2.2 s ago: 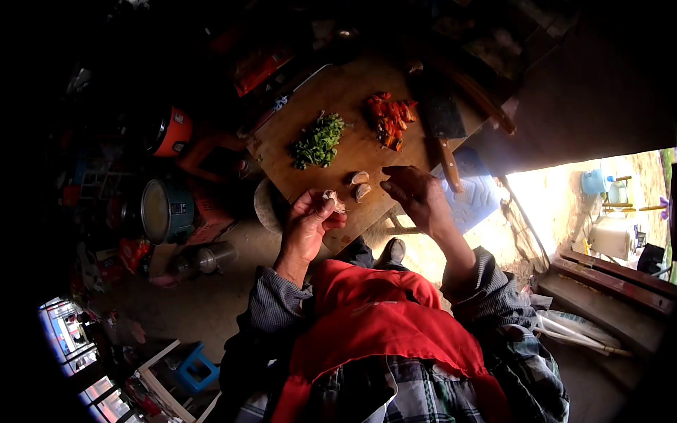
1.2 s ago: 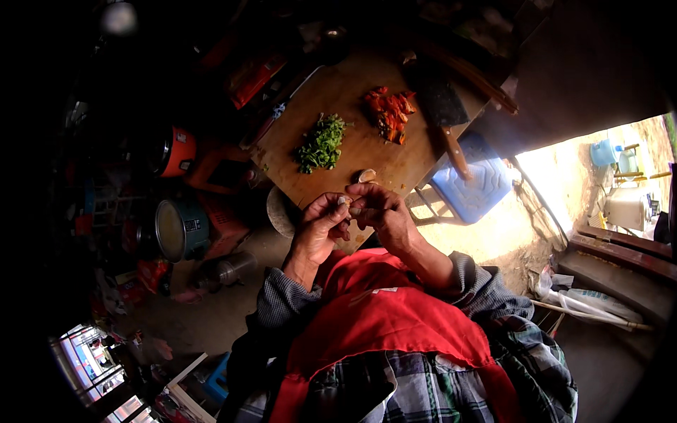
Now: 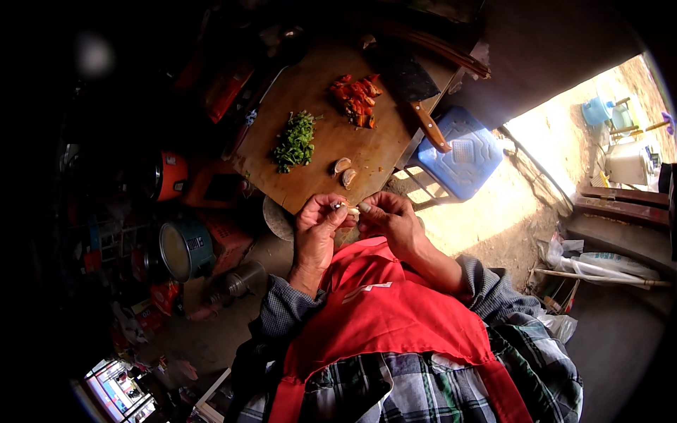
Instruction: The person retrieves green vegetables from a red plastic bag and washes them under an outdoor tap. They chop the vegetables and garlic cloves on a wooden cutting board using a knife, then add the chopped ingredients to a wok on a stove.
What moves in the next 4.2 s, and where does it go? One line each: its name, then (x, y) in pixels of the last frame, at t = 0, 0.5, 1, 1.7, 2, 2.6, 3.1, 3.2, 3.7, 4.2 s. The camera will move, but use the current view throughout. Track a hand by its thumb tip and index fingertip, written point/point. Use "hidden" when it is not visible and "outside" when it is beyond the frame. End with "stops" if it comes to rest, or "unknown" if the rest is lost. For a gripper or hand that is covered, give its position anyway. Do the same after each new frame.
small garlic clove: (352, 211) (349, 205) (351, 212) (337, 219) (309, 176) stops
plump garlic clove: (348, 178) (348, 178) (348, 178) (348, 178) (348, 178) (347, 176) (342, 192) (344, 195) (353, 211) (360, 213)
left hand: (340, 208)/(338, 199) (337, 205)/(336, 191) (349, 216)/(354, 201) (326, 213)/(336, 210) (313, 178)/(308, 169) (343, 173)/(338, 163) (343, 198)/(337, 186) (343, 200)/(338, 190) (349, 211)/(344, 201) (348, 217)/(349, 205)
right hand: (364, 203)/(362, 210) (364, 197)/(361, 206) (369, 202)/(364, 212) (401, 196)/(394, 198) (397, 190)/(388, 189) (375, 173)/(370, 172) (347, 177)/(348, 186) (348, 180)/(348, 188) (360, 197)/(357, 192) (376, 199)/(368, 201)

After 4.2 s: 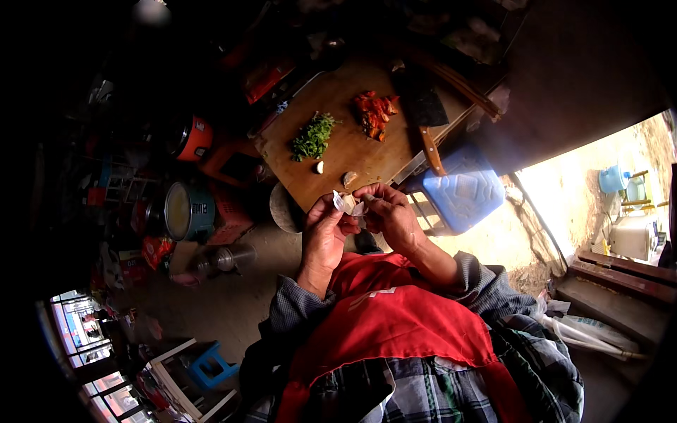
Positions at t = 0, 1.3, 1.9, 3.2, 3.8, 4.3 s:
plump garlic clove: (348, 203) (358, 241) (313, 245) (240, 220) (233, 215) (248, 214)
left hand: (338, 205)/(342, 196) (354, 241)/(350, 227) (307, 248)/(305, 238) (243, 224)/(242, 214) (230, 218)/(234, 211) (246, 218)/(250, 212)
right hand: (366, 196)/(359, 196) (361, 227)/(362, 230) (319, 220)/(321, 231) (242, 208)/(246, 213) (262, 200)/(263, 203) (265, 196)/(269, 196)

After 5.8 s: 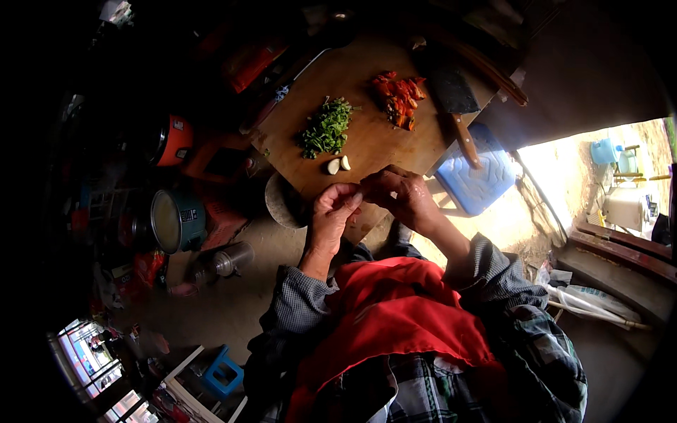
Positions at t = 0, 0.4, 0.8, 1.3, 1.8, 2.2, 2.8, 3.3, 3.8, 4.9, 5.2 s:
garlic clove: (361, 190) (330, 208) (310, 217) (305, 224) (303, 229) (304, 235) (308, 237) (307, 244) (299, 241) hidden hidden
left hand: (358, 193)/(358, 187) (328, 217)/(324, 210) (312, 229)/(305, 223) (307, 235)/(300, 227) (295, 235)/(295, 230) (293, 235)/(297, 231) (303, 244)/(307, 239) (303, 245)/(305, 246) (289, 254)/(291, 253) (261, 203)/(263, 206) (305, 195)/(301, 183)
right hand: (372, 197)/(369, 182) (341, 205)/(337, 198) (320, 218)/(315, 202) (314, 227)/(309, 211) (319, 226)/(311, 214) (313, 225)/(307, 221) (316, 223)/(311, 222) (307, 234)/(312, 237) (311, 222)/(301, 223) (333, 187)/(326, 177) (336, 169)/(327, 157)

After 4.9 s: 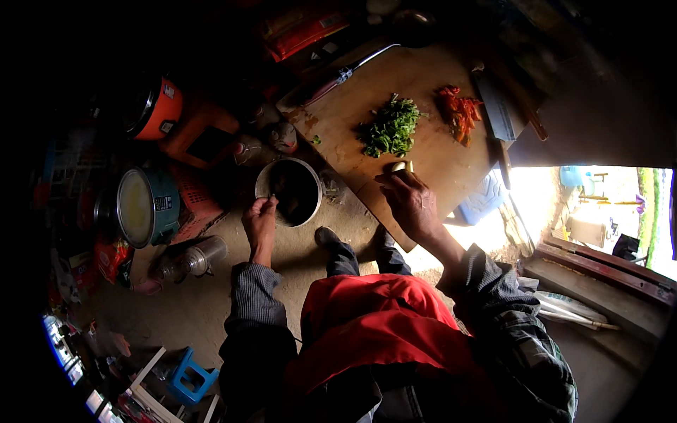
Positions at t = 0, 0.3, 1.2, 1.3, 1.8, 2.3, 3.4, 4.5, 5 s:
cleaver with wooden handle: (498, 119) (498, 119) (508, 117) (507, 124) (428, 159) (407, 170) (399, 165) (401, 174) (396, 172)
left hand: (273, 199)/(275, 202) (358, 196)/(356, 183) (391, 181)/(393, 155) (393, 182)/(393, 161) (389, 182)/(382, 169) (385, 181)/(388, 175) (387, 180)/(390, 174) (382, 182)/(382, 178) (380, 191)/(377, 185)
right hand: (387, 191)/(382, 180) (393, 172)/(385, 158) (506, 161)/(508, 143) (512, 177)/(514, 159) (461, 204)/(458, 192) (444, 203)/(436, 188) (441, 195)/(432, 182) (444, 201)/(436, 189) (438, 200)/(434, 190)

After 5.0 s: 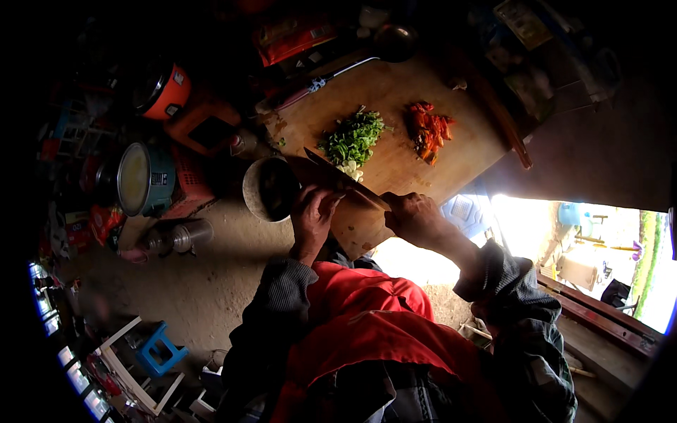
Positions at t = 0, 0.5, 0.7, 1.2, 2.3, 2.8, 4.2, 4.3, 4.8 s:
cleaver with wooden handle: (349, 181) (344, 182) (345, 179) (342, 185) (343, 189) (361, 167) (347, 179) (350, 186) (365, 151)
left hand: (338, 198)/(334, 191) (338, 195)/(340, 191) (336, 194)/(338, 189) (338, 197)/(341, 190) (329, 201)/(335, 194) (334, 184)/(335, 177) (331, 190)/(333, 186) (335, 196)/(335, 192) (367, 182)/(368, 175)
right hand: (390, 215)/(389, 204) (389, 216)/(384, 203) (388, 213)/(383, 202) (388, 218)/(385, 208) (388, 221)/(381, 208) (401, 201)/(396, 188) (394, 202)/(385, 192) (400, 210)/(391, 200) (398, 200)/(395, 199)

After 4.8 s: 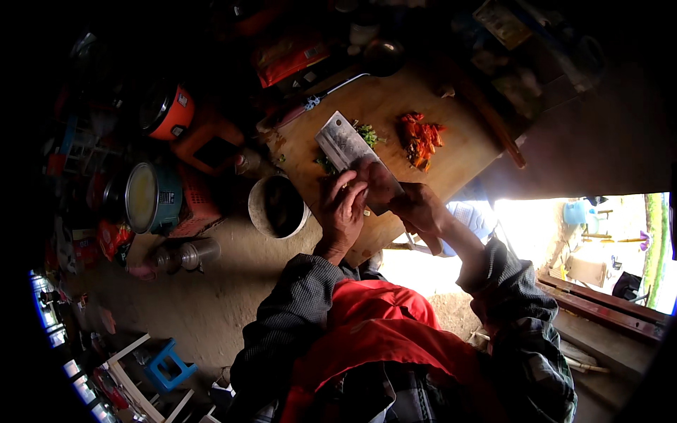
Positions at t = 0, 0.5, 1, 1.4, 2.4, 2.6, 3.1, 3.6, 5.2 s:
cleaver with wooden handle: (360, 162) (383, 164) (350, 166) (316, 183) (322, 195) (325, 174) (317, 207) (287, 202) (390, 164)
straw hand brush: (491, 118) (491, 118) (491, 118) (491, 118) (490, 134) (376, 220) (364, 178) (382, 227) (454, 123)
left hand: (363, 191)/(363, 184) (353, 171)/(353, 167) (369, 223)/(368, 226) (335, 232)/(339, 224) (322, 241)/(323, 241) (323, 235)/(328, 239) (307, 241)/(311, 247) (279, 244)/(286, 250) (395, 195)/(396, 199)
right hand: (393, 206)/(390, 206) (407, 209)/(407, 213) (378, 230)/(388, 189) (396, 212)/(404, 178) (509, 184)/(506, 165) (454, 268)/(447, 237) (424, 230)/(420, 202) (451, 266)/(447, 241) (500, 155)/(488, 144)

